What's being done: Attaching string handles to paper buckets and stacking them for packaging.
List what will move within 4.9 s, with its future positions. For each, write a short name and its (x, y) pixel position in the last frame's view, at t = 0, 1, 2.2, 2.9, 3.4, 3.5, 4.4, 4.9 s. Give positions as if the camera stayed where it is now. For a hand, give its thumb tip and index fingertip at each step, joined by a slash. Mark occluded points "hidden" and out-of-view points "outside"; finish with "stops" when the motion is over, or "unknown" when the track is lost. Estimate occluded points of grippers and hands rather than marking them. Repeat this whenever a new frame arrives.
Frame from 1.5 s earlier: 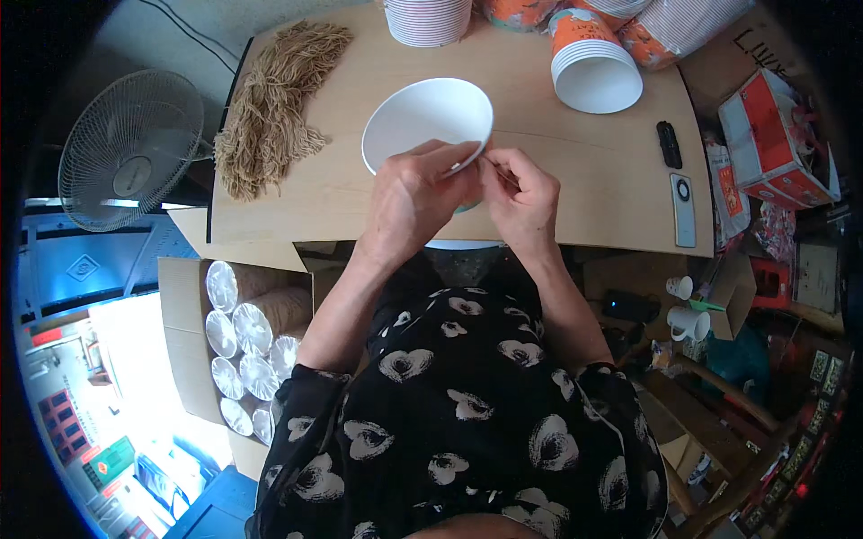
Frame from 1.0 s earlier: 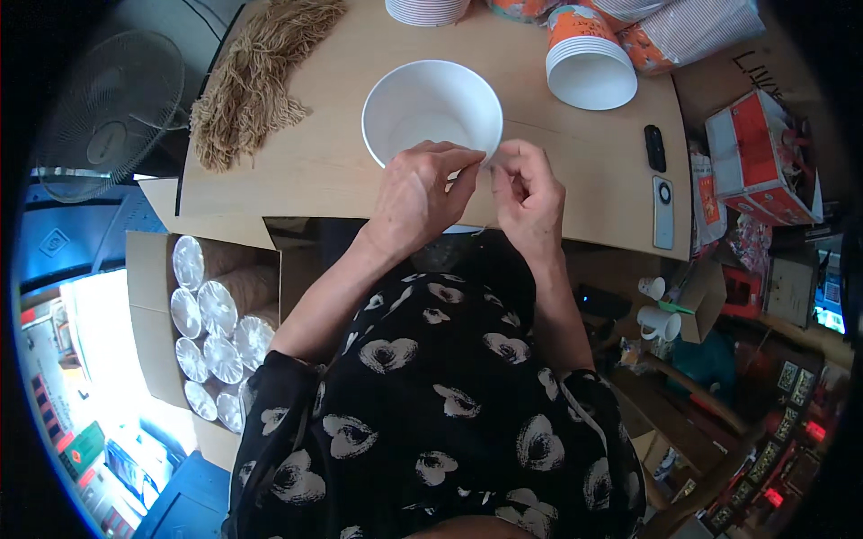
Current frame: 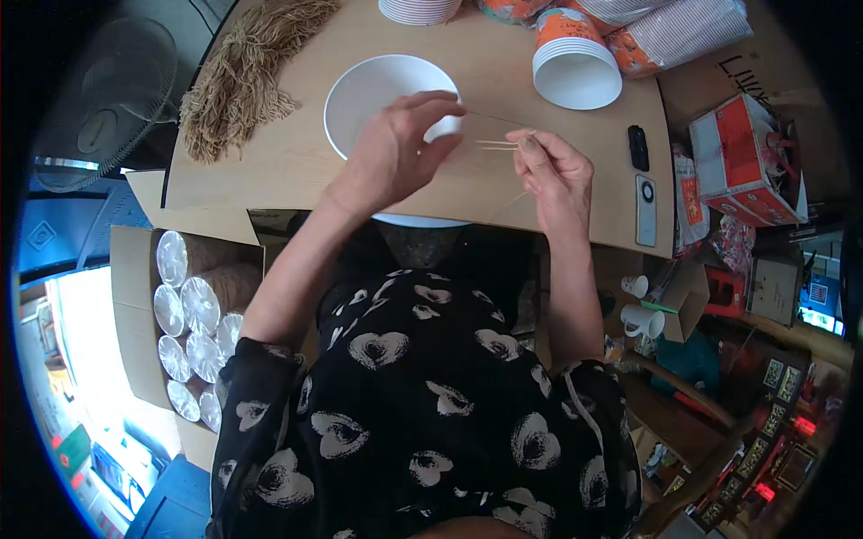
tan string handle: (496, 144) (525, 144) (491, 151) (489, 139) (480, 142) (480, 142) (481, 145) (481, 151)
left hand: (458, 135)/(462, 110) (508, 141)/(508, 159) (478, 153)/(484, 133) (462, 139)/(460, 137) (466, 140)/(471, 134) (467, 143)/(473, 136) (469, 144)/(475, 136) (472, 148)/(474, 147)
right hand: (522, 142)/(510, 138) (542, 148)/(538, 150) (496, 139)/(490, 141) (513, 129)/(497, 126) (479, 156)/(489, 141) (483, 155)/(490, 143) (491, 155)/(490, 146) (485, 159)/(486, 156)

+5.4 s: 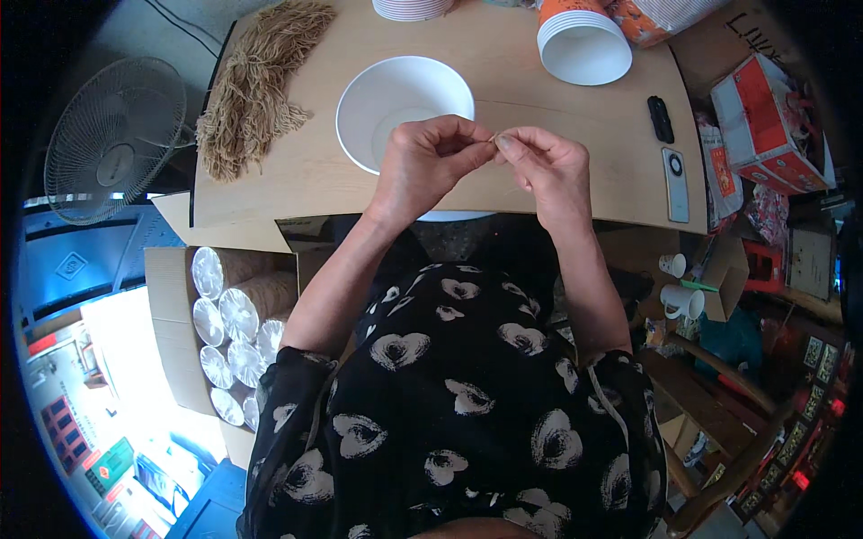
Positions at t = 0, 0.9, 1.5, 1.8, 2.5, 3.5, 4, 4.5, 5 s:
tan string handle: (494, 140) (494, 147) (497, 149) (497, 148) (495, 151) (495, 148) (494, 147) (499, 139) (520, 160)
left hand: (487, 150)/(488, 140) (482, 151)/(484, 141) (484, 152)/(485, 146) (484, 152)/(483, 145) (485, 151)/(483, 142) (485, 154)/(484, 148) (482, 154)/(483, 145) (477, 149)/(486, 120) (496, 164)/(501, 150)
right hand: (505, 139)/(498, 141) (502, 141)/(494, 139) (511, 142)/(501, 153) (515, 134)/(503, 149) (508, 135)/(499, 140) (505, 139)/(499, 145) (509, 135)/(499, 143) (517, 127)/(507, 135) (531, 164)/(534, 166)

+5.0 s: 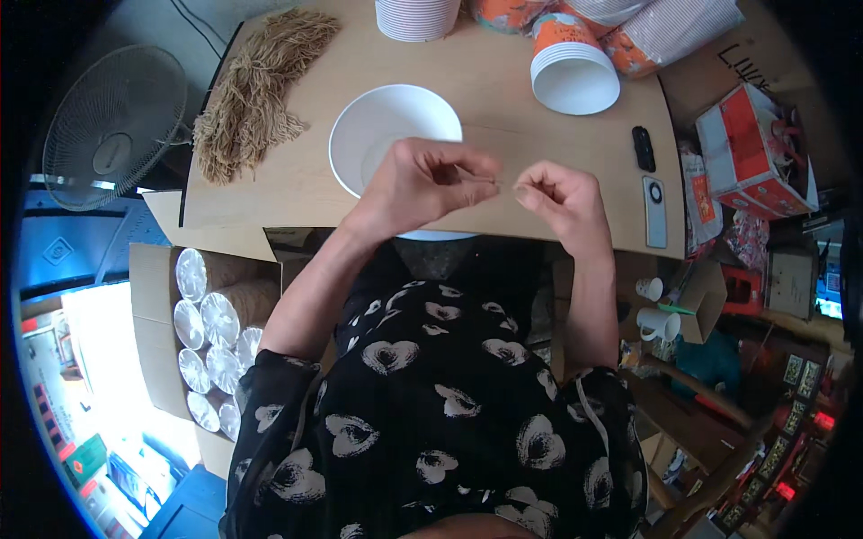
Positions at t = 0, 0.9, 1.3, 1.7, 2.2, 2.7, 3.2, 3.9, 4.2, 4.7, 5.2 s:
orange paper bucket with white inside: (394, 140) (394, 140) (394, 140) (394, 140) (394, 140) (404, 124) (379, 112) (387, 111) (389, 119) (403, 121) (402, 127)
tan string handle: (507, 186) (549, 170) (537, 141) (499, 162) (461, 203) (380, 97) (402, 101) (395, 118) (402, 132) (411, 158) (403, 143)
left hand: (485, 189)/(490, 175) (414, 193)/(409, 165) (506, 213)/(502, 186) (454, 243)/(455, 241) (430, 228)/(425, 221) (357, 144)/(355, 136) (367, 137)/(372, 122) (378, 135)/(375, 127) (390, 145)/(396, 138) (399, 170)/(405, 164) (396, 172)/(399, 168)
right hand: (517, 189)/(520, 192) (646, 183)/(632, 181) (579, 148)/(569, 155) (516, 183)/(515, 170) (465, 226)/(466, 228) (394, 88)/(400, 70) (411, 146)/(418, 143) (408, 141)/(417, 138) (411, 147)/(418, 147) (418, 174)/(435, 162) (422, 166)/(424, 163)

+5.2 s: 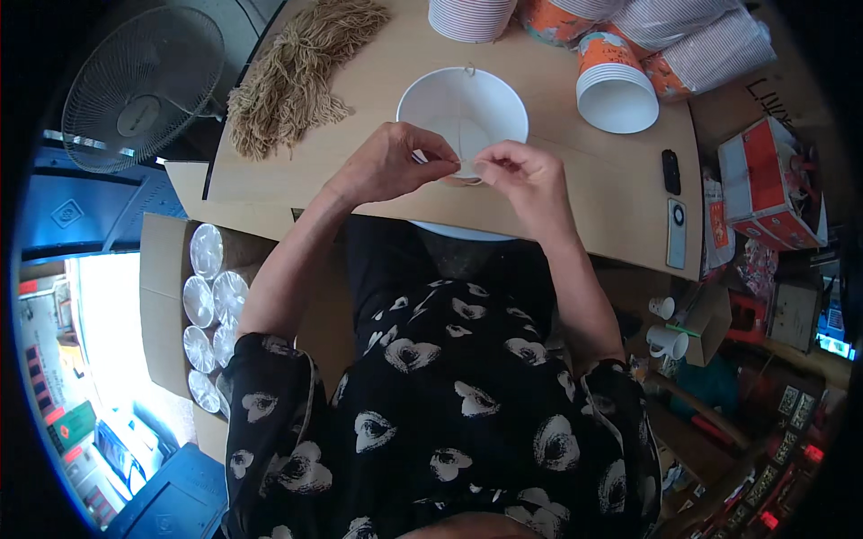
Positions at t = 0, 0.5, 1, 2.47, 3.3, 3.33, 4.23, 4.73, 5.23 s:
orange paper bucket with white inside: (462, 125) (473, 143) (463, 158) (472, 153) stops
tan string handle: (461, 141) (476, 127) (455, 154) (479, 131) (473, 131) (472, 131) (467, 133) stops
left hand: (450, 169)/(452, 165) (450, 157)/(452, 152) (459, 151)/(473, 156) (460, 137)/(464, 136) (460, 143)/(462, 133) stops
right hand: (481, 167)/(481, 164) (493, 157)/(469, 141) (490, 142)/(480, 129) (497, 130)/(495, 131) (481, 116)/(477, 120) (481, 116)/(476, 120) (473, 129)/(471, 134) stops

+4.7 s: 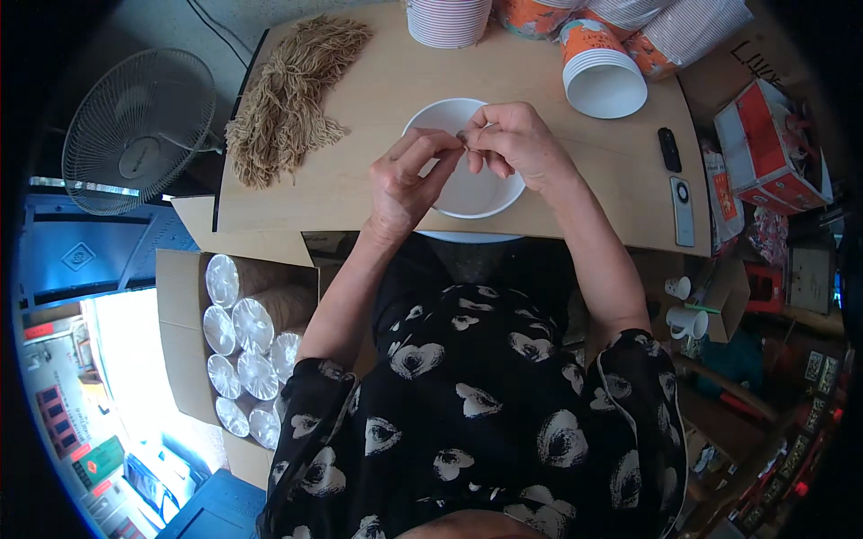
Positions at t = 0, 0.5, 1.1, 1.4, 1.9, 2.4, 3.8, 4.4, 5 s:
orange paper bucket with white inside: (464, 159) (464, 159) (464, 159) (464, 159) (481, 161) stops
tan string handle: (462, 140) (461, 143) (464, 143) (473, 147) (471, 158) (473, 163) (477, 164) (491, 167) (481, 164)
left hand: (453, 155)/(452, 143) (455, 153)/(451, 143) (459, 155)/(455, 149) (458, 156)/(454, 151) (462, 165)/(465, 155) (464, 175)/(466, 158) (471, 171)/(470, 163) (479, 171)/(480, 166) (474, 175)/(472, 166)
right hand: (464, 134)/(464, 141) (465, 136)/(464, 144) (467, 139)/(466, 148) (492, 129)/(486, 123) (482, 170)/(482, 158) (483, 171)/(484, 164) (485, 169)/(483, 170) (503, 145)/(497, 144) (488, 163)/(480, 160)

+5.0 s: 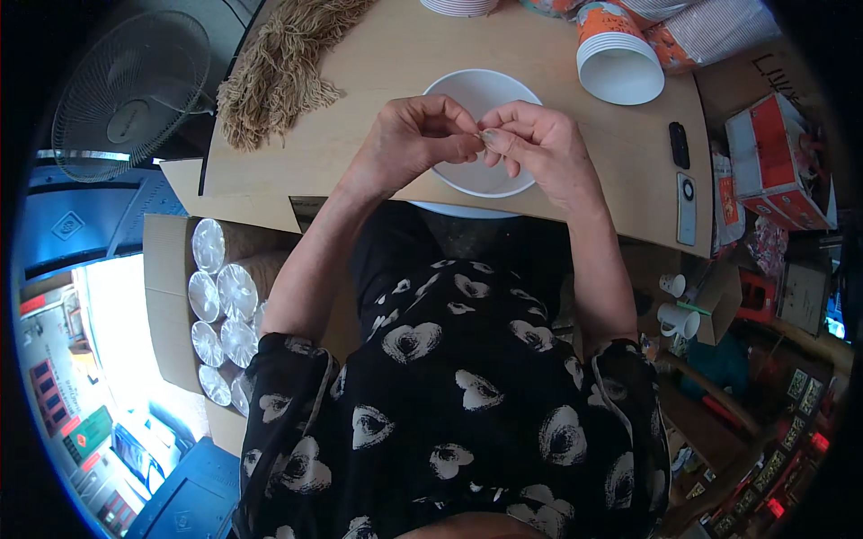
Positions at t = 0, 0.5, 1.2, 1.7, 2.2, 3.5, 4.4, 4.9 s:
orange paper bucket with white inside: (483, 133) (484, 140) (484, 140) (486, 147) (493, 151) (535, 115) outside outside
tan string handle: (481, 133) (484, 133) (488, 135) (490, 133) (498, 127) (624, 124) hidden hidden
left hand: (473, 145)/(471, 135) (475, 144)/(472, 137) (474, 143)/(473, 133) (466, 143)/(480, 109) (474, 140)/(489, 102) (469, 130)/(499, 117) unknown
right hand: (490, 134)/(481, 130) (507, 124)/(493, 130) (496, 127)/(490, 136) (505, 121)/(498, 128) (518, 112)/(509, 120) (671, 150)/(658, 131) (620, 189)/(613, 188) (610, 184)/(605, 187)

